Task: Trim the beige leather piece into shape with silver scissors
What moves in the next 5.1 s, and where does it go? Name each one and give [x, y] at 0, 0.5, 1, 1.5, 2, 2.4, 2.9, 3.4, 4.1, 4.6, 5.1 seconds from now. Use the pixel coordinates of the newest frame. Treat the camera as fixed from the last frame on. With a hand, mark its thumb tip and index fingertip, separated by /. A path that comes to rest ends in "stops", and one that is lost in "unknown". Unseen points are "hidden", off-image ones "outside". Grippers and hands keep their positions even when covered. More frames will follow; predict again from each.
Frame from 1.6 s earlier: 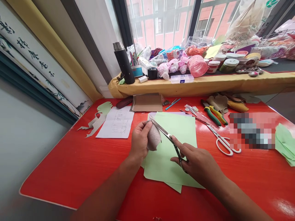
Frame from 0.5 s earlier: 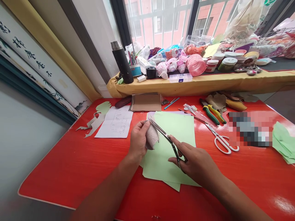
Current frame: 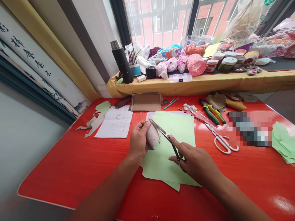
beige scalloped leather piece: [153, 136] [152, 136] [152, 136] [174, 135] [176, 137] [178, 158] [173, 153] [167, 137] [169, 138] [173, 134] [173, 135]
silver scissors: [167, 137] [167, 138] [168, 137] [180, 134] [182, 136] [179, 140] [181, 139] [182, 130] [183, 130] [196, 124] [194, 125]
left hand: [151, 120]/[150, 124] [152, 120]/[150, 124] [152, 120]/[150, 124] [173, 146]/[177, 146] [181, 158]/[189, 153] [172, 136]/[165, 130] [172, 134]/[165, 138] [160, 126]/[164, 127] [159, 127]/[166, 126] [164, 127]/[163, 128] [163, 126]/[163, 127]
right hand: [171, 153]/[170, 136] [170, 155]/[168, 137] [170, 156]/[168, 136] [183, 143]/[173, 128] [178, 141]/[172, 135] [183, 152]/[169, 139] [180, 145]/[172, 131] [181, 139]/[177, 126] [186, 136]/[177, 126] [192, 132]/[189, 117] [190, 132]/[188, 118]

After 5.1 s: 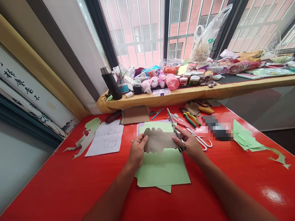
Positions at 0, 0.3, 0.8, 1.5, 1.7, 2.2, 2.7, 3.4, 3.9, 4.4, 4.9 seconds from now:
beige scalloped leather piece: [159, 141] [159, 142] [154, 148] [147, 151] stops
silver scissors: [175, 130] [174, 131] [164, 140] [161, 141] [160, 145] [159, 146] stops
left hand: [150, 135]/[151, 135] [149, 135]/[151, 134] [149, 134]/[150, 139] [146, 134]/[145, 141] stops
right hand: [172, 136]/[171, 125] [170, 137]/[170, 126] [163, 148]/[161, 136] [162, 155]/[159, 139] [160, 159]/[158, 142] [160, 162]/[157, 144] [160, 161]/[156, 144] [160, 162]/[157, 144] [160, 163]/[156, 145] [161, 161]/[157, 145] [162, 162]/[158, 145]

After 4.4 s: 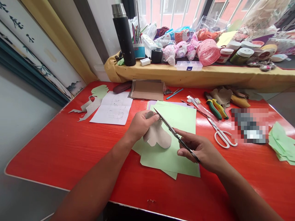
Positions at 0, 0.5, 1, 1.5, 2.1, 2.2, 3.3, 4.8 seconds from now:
beige scalloped leather piece: [157, 133] [156, 134] [156, 133] [156, 134] [157, 133] [157, 132] [165, 138] [170, 128]
silver scissors: [174, 132] [176, 134] [175, 134] [175, 134] [174, 134] [174, 135] [177, 126] [197, 119]
left hand: [161, 115]/[156, 121] [161, 115]/[158, 121] [161, 115]/[156, 121] [160, 116]/[158, 121] [161, 115]/[157, 121] [160, 114]/[158, 119] [165, 115]/[163, 119] [163, 116]/[160, 113]
right hand: [175, 149]/[169, 129] [178, 151]/[170, 129] [175, 152]/[170, 130] [175, 152]/[170, 130] [174, 148]/[168, 131] [175, 147]/[169, 130] [183, 137]/[172, 124] [192, 125]/[193, 112]

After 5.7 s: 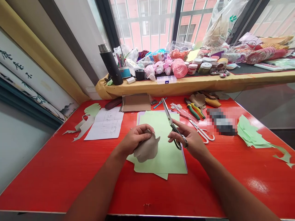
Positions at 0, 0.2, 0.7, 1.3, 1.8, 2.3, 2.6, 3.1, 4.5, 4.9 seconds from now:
beige scalloped leather piece: [147, 148] [152, 152] [168, 136] [147, 129] [131, 118] [128, 117] [132, 117] [134, 117] stops
silver scissors: [171, 123] [165, 129] [179, 122] [169, 129] [158, 139] [156, 142] [156, 141] stops
left hand: [154, 134]/[153, 134] [159, 138]/[157, 136] [156, 127]/[165, 131] [148, 122]/[149, 123] [136, 116]/[135, 114] [130, 113]/[130, 115] [135, 117]/[135, 116] [139, 118]/[139, 117] stops
right hand: [169, 132]/[169, 119] [166, 140]/[161, 124] [174, 127]/[175, 115] [166, 136]/[165, 123] [161, 149]/[155, 135] [160, 154]/[151, 138] [160, 154]/[152, 137] stops

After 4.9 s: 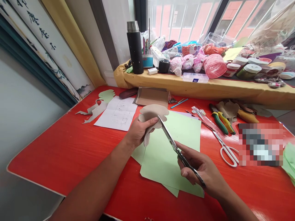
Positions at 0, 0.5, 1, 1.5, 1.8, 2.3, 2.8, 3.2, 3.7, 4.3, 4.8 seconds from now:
right hand: [180, 169]/[170, 141] [181, 169]/[170, 141] [179, 170]/[170, 141] [177, 167]/[171, 141] [177, 166]/[170, 141] [176, 163]/[170, 142] [174, 162]/[170, 142] [176, 162]/[169, 141] [176, 164]/[170, 141] [174, 159]/[170, 142] [174, 161]/[169, 141]

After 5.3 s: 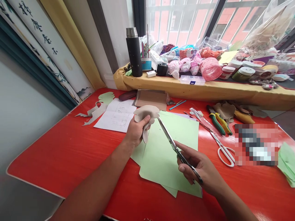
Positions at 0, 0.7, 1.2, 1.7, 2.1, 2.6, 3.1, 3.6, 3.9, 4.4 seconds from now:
beige scalloped leather piece: [147, 114] [147, 120] [147, 121] [148, 121] [149, 120] [149, 120] [148, 120] [148, 119] [148, 123] [154, 117]
silver scissors: [175, 148] [173, 155] [172, 156] [172, 157] [175, 155] [175, 155] [175, 156] [175, 154] [175, 155] [179, 148]
left hand: [153, 115]/[149, 117] [152, 117]/[149, 122] [152, 116]/[152, 121] [153, 117]/[151, 123] [153, 127]/[157, 121] [151, 128]/[156, 123] [151, 127]/[156, 122] [149, 120]/[154, 120] [152, 121]/[154, 125] [149, 116]/[158, 121]
right hand: [177, 163]/[169, 141] [183, 180]/[167, 149] [182, 179]/[167, 150] [180, 180]/[166, 150] [185, 177]/[169, 148] [187, 178]/[168, 150] [188, 180]/[169, 149] [184, 177]/[169, 148] [184, 180]/[168, 150] [186, 166]/[173, 141]

